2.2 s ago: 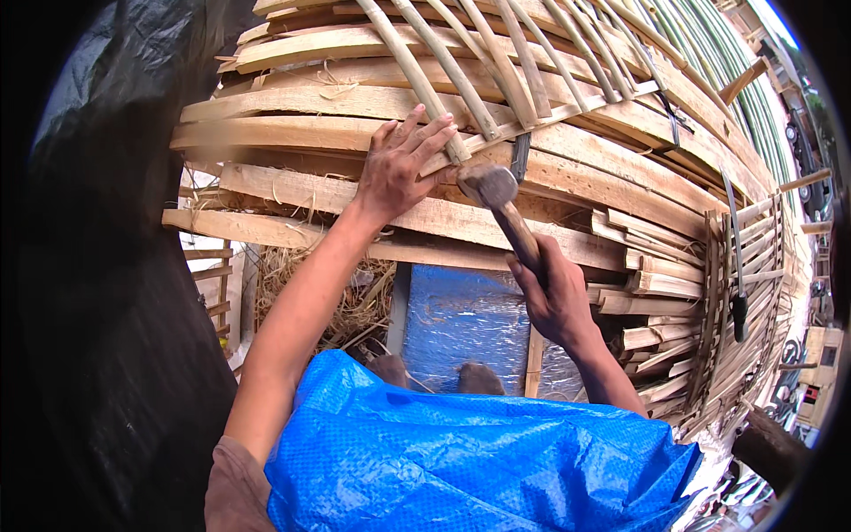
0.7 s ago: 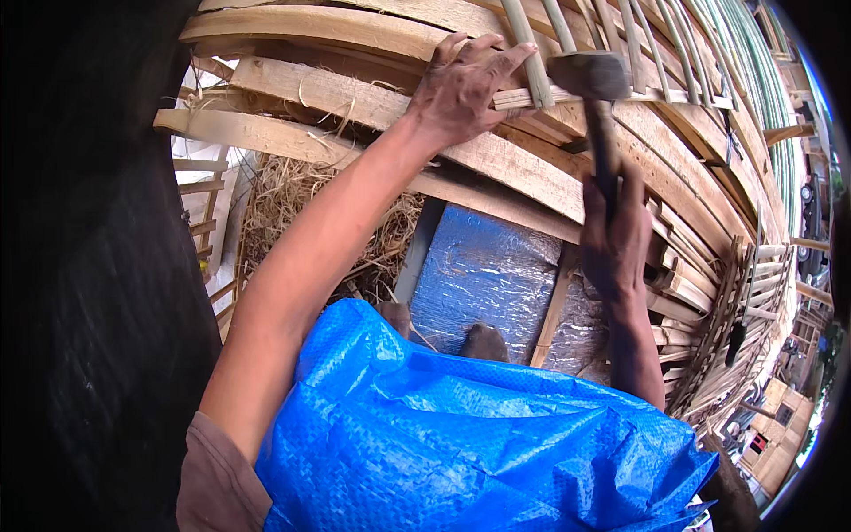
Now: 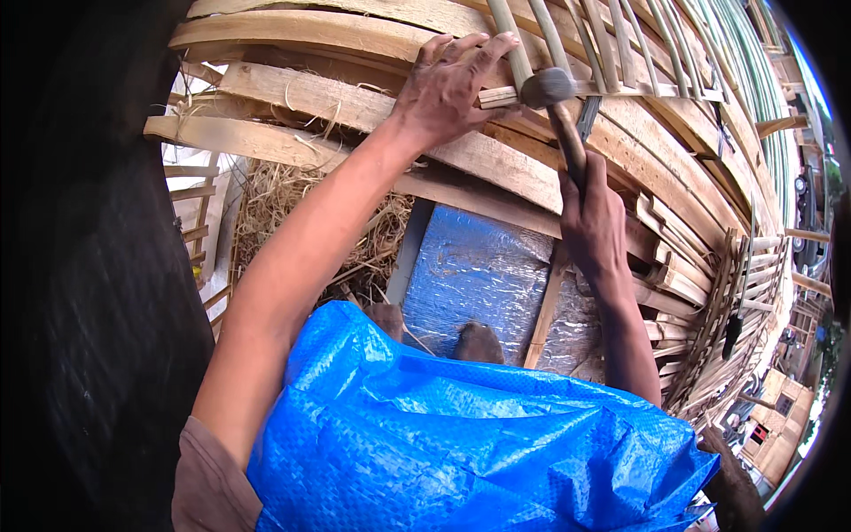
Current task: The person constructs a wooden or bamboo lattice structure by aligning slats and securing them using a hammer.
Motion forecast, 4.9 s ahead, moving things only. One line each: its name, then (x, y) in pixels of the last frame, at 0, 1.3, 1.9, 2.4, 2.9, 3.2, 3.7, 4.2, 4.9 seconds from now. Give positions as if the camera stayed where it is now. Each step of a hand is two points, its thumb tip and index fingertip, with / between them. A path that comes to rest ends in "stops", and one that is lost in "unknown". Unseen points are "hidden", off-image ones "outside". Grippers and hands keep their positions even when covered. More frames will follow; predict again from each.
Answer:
wooden-handled hammer: (564, 128) (579, 249) (568, 257) (502, 285) (506, 295) (525, 311) stops
bamboo slat lattice panel: (592, 29) (649, 29) (677, 48) (698, 24) (698, 24) (698, 24) (638, 1) (625, 0) outside
left hand: (514, 106)/(518, 34) (482, 95)/(541, 110) (477, 96)/(534, 102) (439, 134)/(485, 105) (388, 191)/(414, 162) (411, 164)/(426, 137) (424, 152)/(434, 137) (424, 149)/(434, 135) (435, 150)/(446, 136)
right hand: (577, 170)/(595, 162) (565, 278)/(571, 271) (554, 288)/(560, 282) (489, 320)/(500, 310) (486, 321)/(499, 310) (526, 332)/(539, 320) (697, 100)/(682, 103) (662, 75)/(648, 78) (673, 82)/(653, 75)

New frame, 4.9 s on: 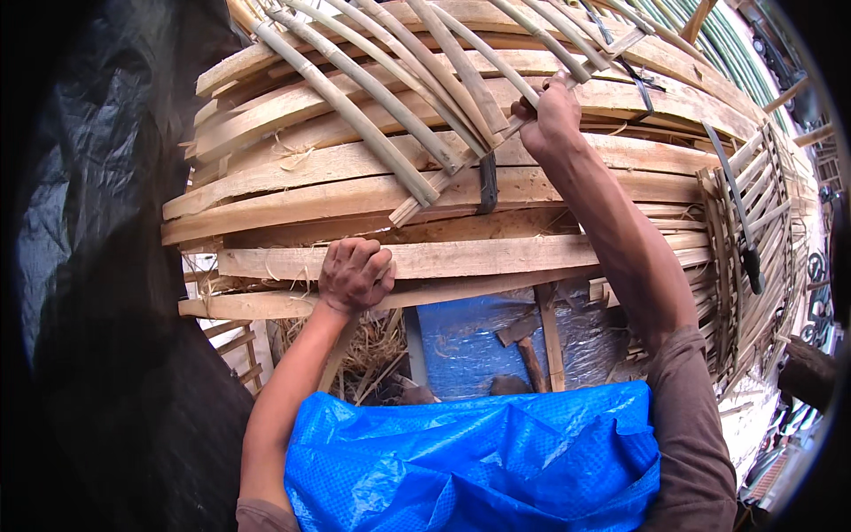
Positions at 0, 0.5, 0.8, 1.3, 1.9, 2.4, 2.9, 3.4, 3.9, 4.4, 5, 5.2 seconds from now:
bamboo slat lattice panel: (432, 53) (398, 67) (381, 38) (391, 44) (472, 68) (485, 95) (490, 95) (466, 119) (453, 129) (440, 121) (449, 128) (450, 128)
left hand: (389, 264)/(389, 253) (387, 265)/(385, 253) (390, 261)/(387, 246) (347, 225)/(314, 183) (400, 258)/(415, 228) (439, 289)/(466, 262) (450, 305)/(465, 264) (431, 323)/(440, 283) (421, 328)/(437, 301) (407, 314)/(433, 300) stops
right hand: (564, 73)/(544, 79) (556, 27)/(539, 37) (547, 13)/(533, 10) (559, 48)/(535, 49) (582, 135)/(547, 135) (492, 270)/(475, 268) (511, 253)/(482, 264) (491, 255)/(472, 274) (474, 270)/(472, 286) (467, 252)/(485, 194) (493, 250)/(505, 220) (477, 271)/(484, 242)

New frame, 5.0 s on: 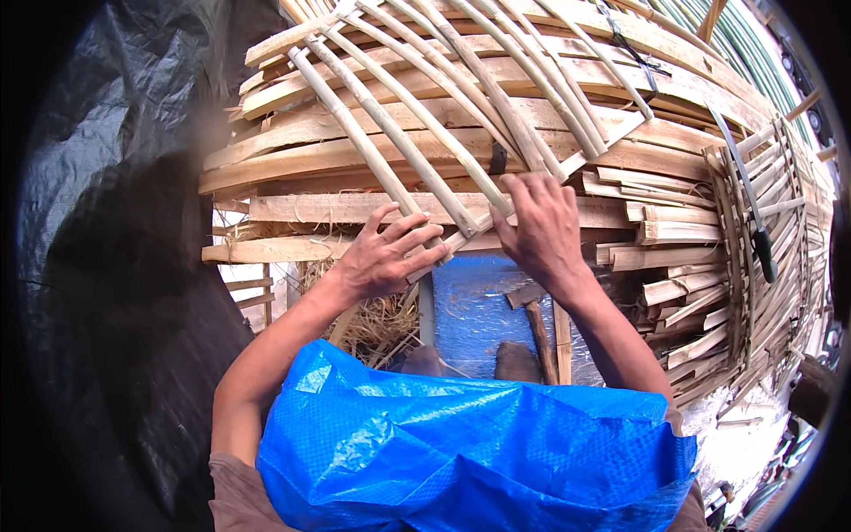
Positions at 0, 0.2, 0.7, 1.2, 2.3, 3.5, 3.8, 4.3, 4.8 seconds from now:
bamboo slat lattice panel: (465, 86) (467, 88) (465, 85) (459, 84) (470, 89) (470, 95) (457, 80) (477, 62) (467, 35)
left hand: (415, 260)/(444, 249) (421, 259)/(442, 247) (418, 254)/(449, 237) (404, 269)/(410, 214) (469, 257)/(477, 211) (425, 267)/(437, 234) (430, 268)/(430, 242) (408, 257)/(430, 205) (353, 229)/(387, 157)
right hand: (503, 201)/(514, 173) (488, 222)/(496, 196) (485, 232)/(479, 206) (484, 230)/(476, 204) (528, 251)/(530, 234) (517, 295)/(520, 283) (515, 299)/(518, 289) (510, 310)/(509, 299) (517, 310)/(517, 298)

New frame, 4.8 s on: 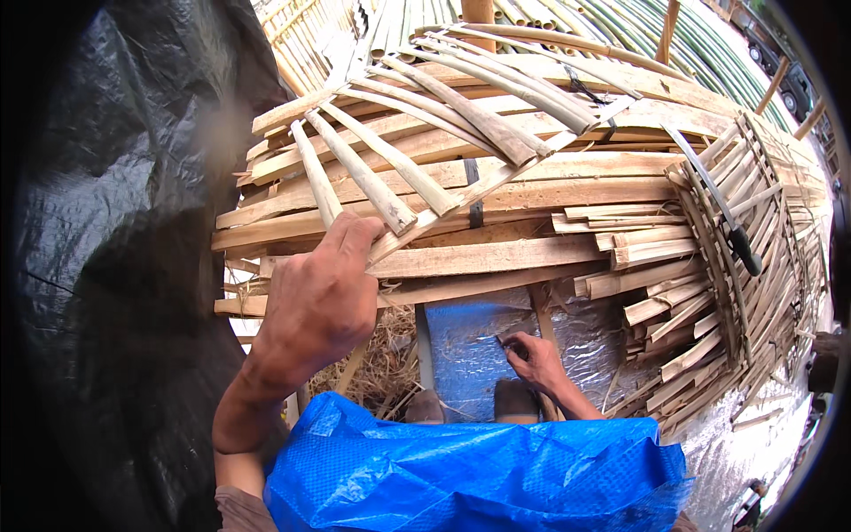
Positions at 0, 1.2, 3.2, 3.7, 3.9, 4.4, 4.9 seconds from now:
bamboo slat lattice panel: (439, 109) (422, 142) (464, 68) (468, 152) (469, 150) (460, 153) (446, 154)
left hand: (355, 276)/(378, 218) (331, 293)/(342, 243) (690, 145)/(716, 149) (302, 206)/(294, 206) (331, 242)/(332, 255) (357, 244)/(365, 251) (330, 243)/(334, 248)
right hand: (509, 350)/(508, 339) (570, 141)/(574, 138) (374, 249)/(372, 262) (346, 285)/(329, 295) (380, 331)/(374, 339) (570, 327)/(567, 325) (546, 223)/(534, 241)

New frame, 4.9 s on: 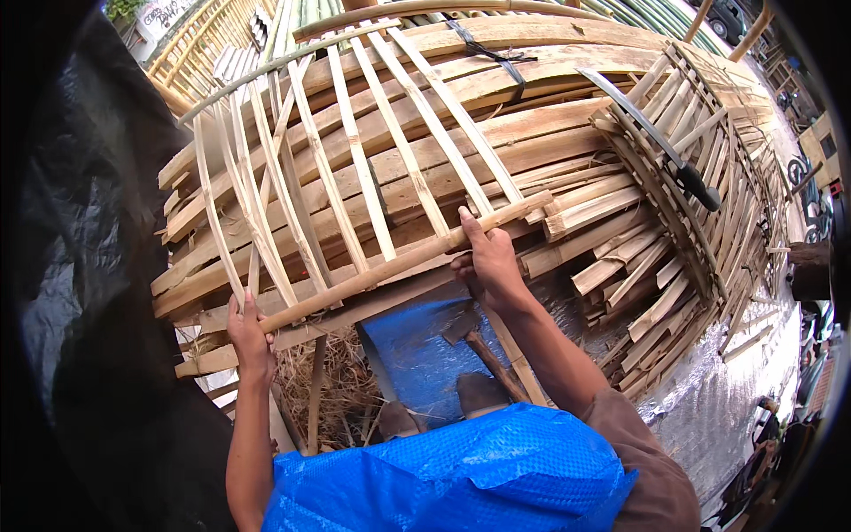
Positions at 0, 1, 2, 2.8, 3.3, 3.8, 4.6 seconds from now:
bamboo slat lattice panel: (339, 160) (308, 133) (292, 153) (299, 142) (292, 152) (292, 148) (297, 145)
left hand: (245, 290)/(253, 293) (239, 247)/(223, 234) (246, 230)/(221, 206) (275, 226)/(256, 199) (242, 253)/(237, 227) (245, 256)/(237, 222) (265, 238)/(245, 213)
right hand: (460, 210)/(453, 231) (394, 216)/(418, 209) (392, 208)/(391, 189) (370, 226)/(360, 197) (303, 270)/(282, 231) (301, 265)/(260, 208) (322, 236)/(321, 185)

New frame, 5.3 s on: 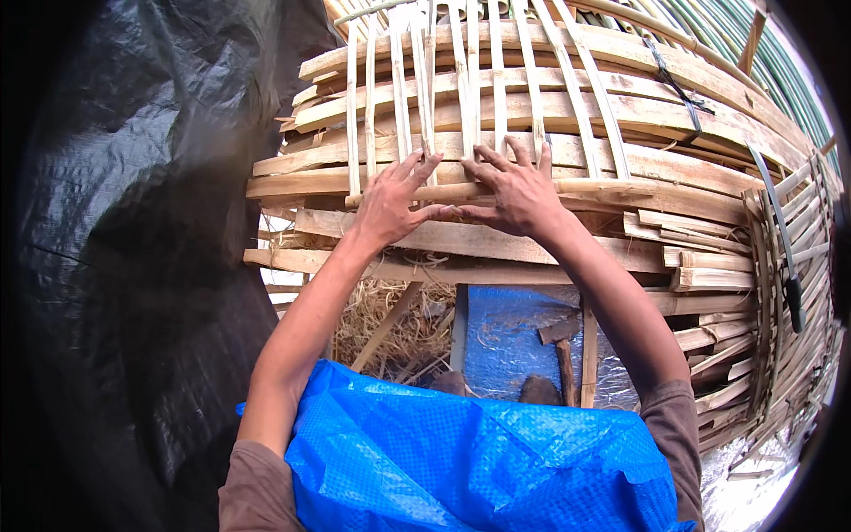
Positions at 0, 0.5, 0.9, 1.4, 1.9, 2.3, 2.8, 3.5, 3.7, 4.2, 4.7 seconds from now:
left hand: (445, 207)/(434, 157) (435, 205)/(426, 169) (440, 193)/(420, 170) (433, 194)/(416, 159) (428, 215)/(414, 164) (426, 213)/(415, 166) (391, 188)/(387, 154) (539, 195)/(550, 165) (540, 207)/(557, 176) (550, 184)/(564, 155) (551, 178)/(564, 153)
right hand: (460, 213)/(470, 159) (465, 218)/(453, 167) (467, 217)/(470, 170) (475, 205)/(477, 177) (499, 217)/(493, 173) (516, 217)/(511, 172) (496, 184)/(482, 160) (567, 385)/(585, 361) (563, 390)/(590, 369) (551, 404)/(574, 382) (567, 405)/(582, 390)

